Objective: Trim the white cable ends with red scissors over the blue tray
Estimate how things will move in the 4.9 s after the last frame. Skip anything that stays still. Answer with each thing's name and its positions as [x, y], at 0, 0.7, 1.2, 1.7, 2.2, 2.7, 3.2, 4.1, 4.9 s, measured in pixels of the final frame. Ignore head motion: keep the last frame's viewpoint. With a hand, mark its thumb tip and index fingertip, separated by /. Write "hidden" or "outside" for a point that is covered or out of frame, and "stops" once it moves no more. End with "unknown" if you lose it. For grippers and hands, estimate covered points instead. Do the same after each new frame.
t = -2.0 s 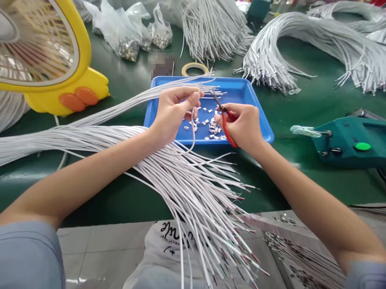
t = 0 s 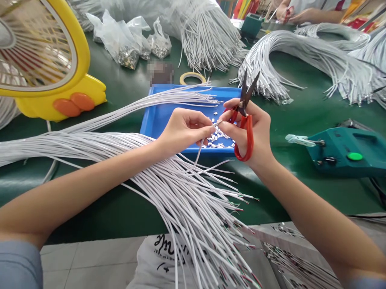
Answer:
red-handled scissors: [243, 112] [248, 112] [243, 114] [252, 107] [261, 107] [263, 106] [265, 106] [291, 102] [228, 198]
white cable: [200, 150] [200, 150] [200, 151] [200, 146] [191, 148] [248, 185] hidden hidden hidden
white cable: hidden hidden hidden hidden hidden hidden [115, 115] [227, 107] hidden
left hand: [227, 132]/[215, 133] [219, 130]/[214, 136] [219, 131]/[213, 141] [216, 125]/[213, 127] [218, 109]/[220, 116] [255, 192]/[252, 184] [158, 100]/[157, 102] [213, 109]/[198, 125] unknown
right hand: [218, 123]/[224, 108] [221, 119]/[229, 104] [216, 124]/[224, 106] [227, 116]/[236, 99] [241, 105]/[251, 96] [244, 105]/[253, 97] [245, 107]/[255, 96] [262, 98]/[275, 87] [223, 193]/[211, 189]

